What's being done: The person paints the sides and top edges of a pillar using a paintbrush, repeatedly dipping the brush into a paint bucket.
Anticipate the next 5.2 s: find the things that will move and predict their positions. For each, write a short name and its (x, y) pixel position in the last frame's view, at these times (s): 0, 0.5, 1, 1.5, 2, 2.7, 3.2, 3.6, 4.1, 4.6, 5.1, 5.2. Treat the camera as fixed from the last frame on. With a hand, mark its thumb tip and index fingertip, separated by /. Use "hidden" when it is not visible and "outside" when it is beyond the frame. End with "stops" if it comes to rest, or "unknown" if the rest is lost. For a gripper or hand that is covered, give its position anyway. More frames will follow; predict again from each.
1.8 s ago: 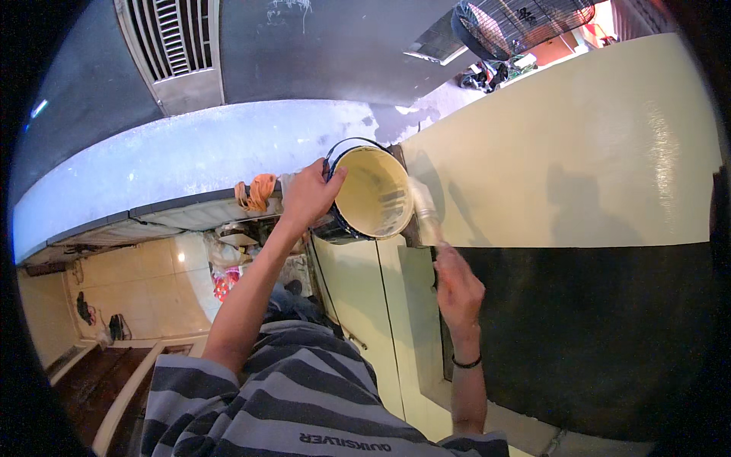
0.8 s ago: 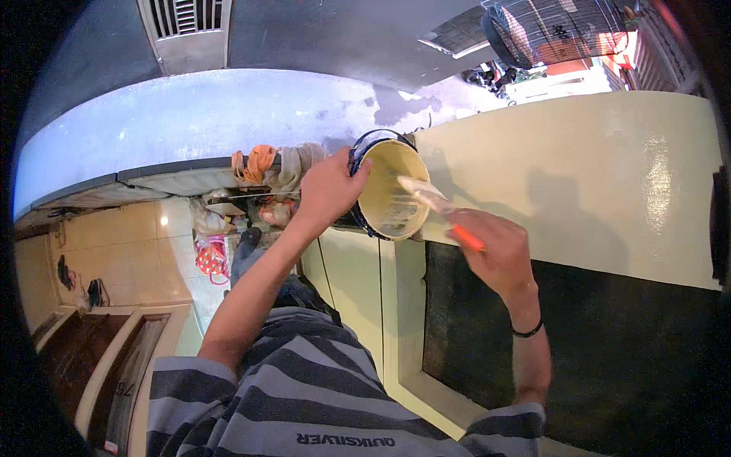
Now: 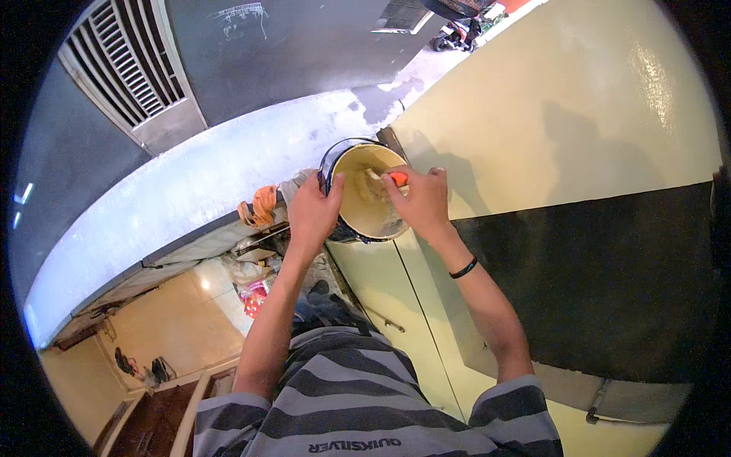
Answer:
dark bucket of yellow paint: (364, 193) (375, 187) (349, 189) (343, 163) (340, 180) (358, 186) (362, 187) (367, 190) (332, 196) stops
paintbrush with orange-tipped handle: (384, 183) (409, 182) (405, 214) (392, 208) (390, 214) (434, 210) (495, 160) (534, 137) (503, 138) (553, 112) (460, 117) (464, 91)
left hand: (342, 175)/(329, 185) (343, 172)/(327, 184) (326, 169)/(312, 178) (317, 157)/(312, 159) (318, 159)/(313, 163) (331, 164)/(319, 173) (332, 162)/(321, 176) (335, 169)/(325, 179) (298, 177)/(285, 193) (288, 181)/(276, 197) (287, 186)/(277, 202) (290, 187)/(281, 200)
right hand: (389, 178)/(394, 177) (429, 174)/(431, 184) (438, 230)/(420, 228) (415, 221)/(409, 215) (415, 230)/(400, 229) (468, 249)/(453, 247) (518, 172)/(514, 167) (548, 139)/(550, 138) (480, 161)/(486, 153) (549, 104)/(556, 120) (439, 130)/(445, 126) (458, 94)/(471, 99)

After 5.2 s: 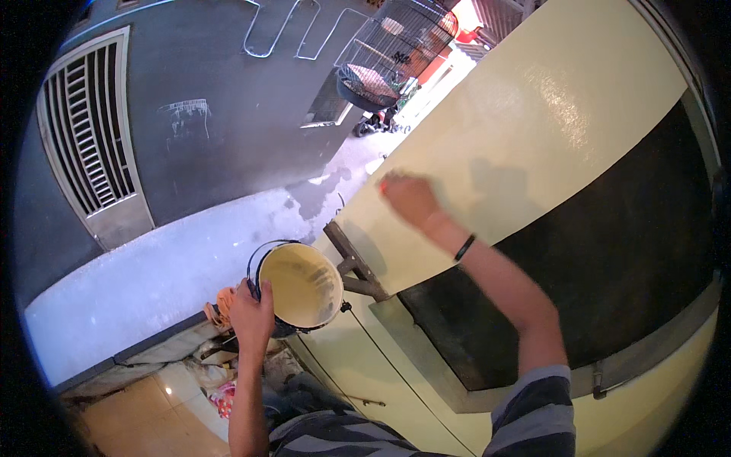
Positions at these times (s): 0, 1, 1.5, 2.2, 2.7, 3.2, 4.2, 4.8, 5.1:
paintbrush with orange-tipped handle: (392, 181) (507, 51) (435, 111) (360, 184) (403, 151) (428, 129) (349, 219) (350, 210) (356, 201)
right hand: (388, 184)/(398, 185) (494, 49)/(502, 59) (433, 112)/(442, 119) (362, 197)/(368, 195) (394, 157)/(401, 153) (406, 145)/(416, 153) (338, 231)/(346, 230) (350, 204)/(358, 206) (350, 201)/(360, 205)

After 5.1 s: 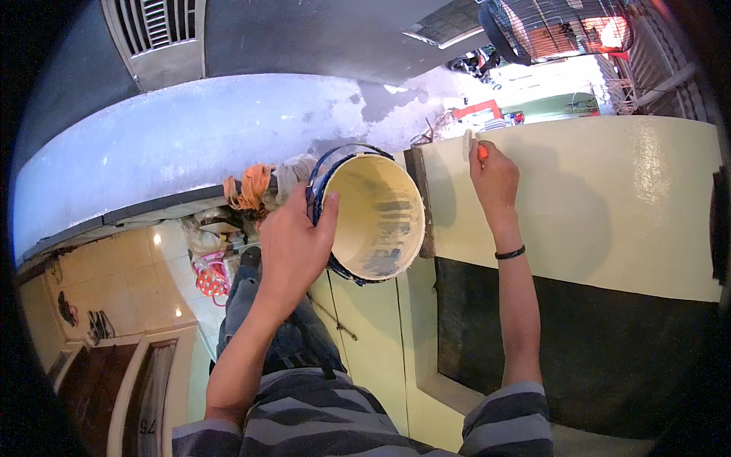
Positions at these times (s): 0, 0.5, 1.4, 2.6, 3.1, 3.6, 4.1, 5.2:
paintbrush with orange-tipped handle: (474, 147) (460, 152) (455, 164) (497, 183) (475, 186) (642, 217) (626, 250) (524, 215)
right hand: (469, 144)/(475, 154) (453, 150)/(459, 156) (458, 158)/(463, 161) (503, 181)/(505, 185) (454, 201)/(457, 201) (614, 229)/(622, 226) (622, 246)/(620, 254) (524, 221)/(527, 222)

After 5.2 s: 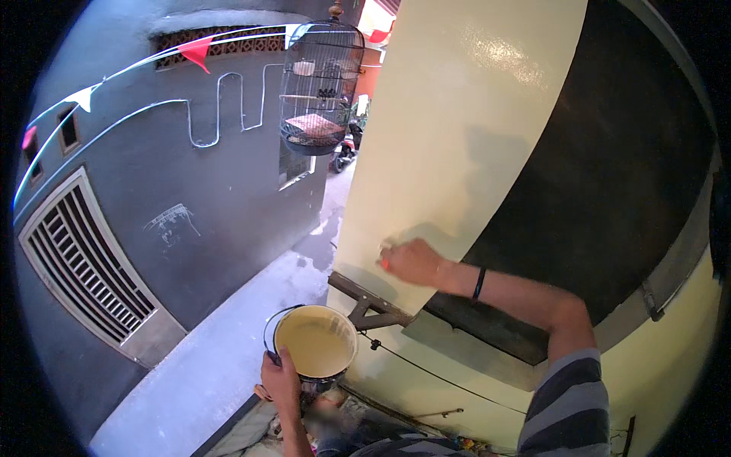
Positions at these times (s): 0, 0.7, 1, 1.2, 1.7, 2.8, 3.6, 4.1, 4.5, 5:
dark bucket of yellow paint: (315, 347) (317, 347) (310, 347) (316, 344) (307, 347) (347, 371) (395, 382) (419, 379) (430, 379) (420, 388)
paintbrush with orange-tipped handle: (387, 254) (350, 248) (420, 19) (401, 106) (502, 103) (508, 325) (451, 387) (438, 365) (435, 370) (432, 386)
left hand: (282, 347)/(283, 360) (284, 348)/(282, 361) (280, 350)/(278, 362) (280, 349)/(277, 360) (279, 343)/(276, 352) (316, 376)/(311, 382) (363, 383)/(351, 386) (392, 382)/(378, 383) (405, 381)/(390, 383) (395, 398)/(379, 397)
right hand: (390, 257)/(396, 253) (354, 249)/(360, 248) (407, 34)/(423, 42) (369, 146)/(373, 141) (497, 112)/(505, 121) (538, 337)/(522, 335) (482, 404)/(478, 395) (441, 362)/(441, 359) (435, 367)/(437, 365) (432, 381)/(433, 379)

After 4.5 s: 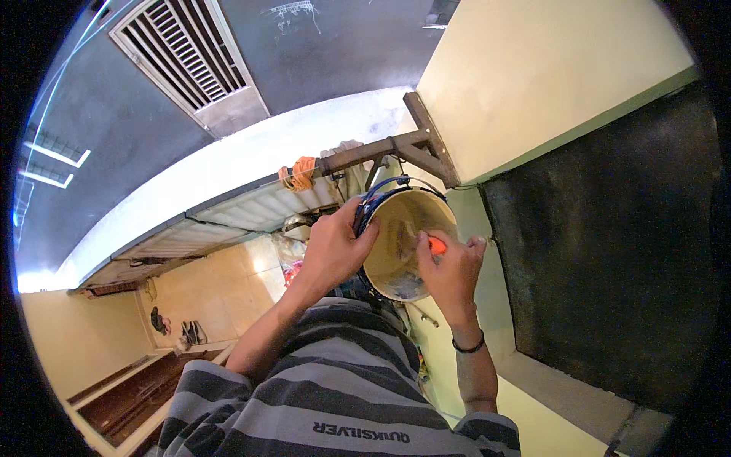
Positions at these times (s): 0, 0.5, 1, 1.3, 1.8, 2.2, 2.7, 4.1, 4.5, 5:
dark bucket of yellow paint: (405, 243) (390, 246) (330, 239) (281, 236) (274, 225) (277, 230) (257, 241) (278, 196) (368, 191) (410, 209)
paintbrush with orange-tipped handle: (423, 242) (407, 257) (370, 246) (315, 226) (275, 219) (276, 228) (282, 224) (322, 208) (418, 228) (445, 239)
left hand: (378, 220)/(366, 212) (355, 232)/(346, 220) (297, 236)/(285, 221) (260, 241)/(247, 229) (248, 233)/(237, 225) (252, 241)/(246, 237) (241, 260)/(237, 261) (250, 211)/(247, 202) (325, 186)/(327, 178) (373, 192)/(375, 182)
right hand: (424, 238)/(429, 239) (410, 252)/(415, 252) (372, 237)/(376, 236) (309, 218)/(318, 217) (254, 214)/(285, 221) (254, 226)/(281, 227) (280, 211)/(289, 204) (368, 200)/(363, 206) (472, 245)/(452, 242) (490, 283)/(473, 266)

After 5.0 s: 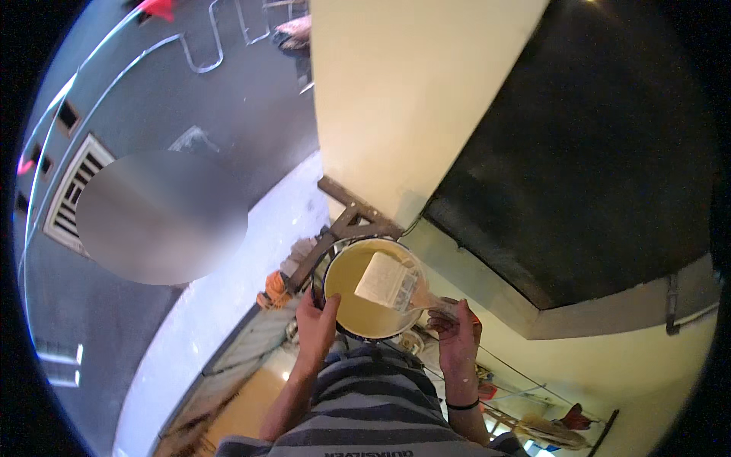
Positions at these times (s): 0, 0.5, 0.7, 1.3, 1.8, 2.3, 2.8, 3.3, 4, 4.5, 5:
dark bucket of yellow paint: (372, 289) (380, 257) (385, 250) (395, 245) (368, 264) (374, 260) (380, 257) (363, 268) (335, 239) hidden hidden
paintbrush with orange-tipped handle: (412, 294) (443, 242) (436, 236) (585, 39) (565, 83) hidden (589, 12) (577, 63) hidden hidden hidden
left hand: (337, 295)/(334, 285) (347, 264)/(340, 266) (350, 254)/(346, 255) (359, 248)/(348, 255) (336, 264)/(325, 268) (336, 274)/(327, 282) (344, 277)/(333, 289) (325, 294)/(317, 303) (309, 307)/(304, 308) (300, 302)/(296, 304) (284, 314)/(281, 316)
right hand: (468, 302)/(447, 298) (492, 256)/(472, 252) (483, 242)/(465, 242) (617, 98)/(603, 83) (600, 97)/(583, 94) unknown

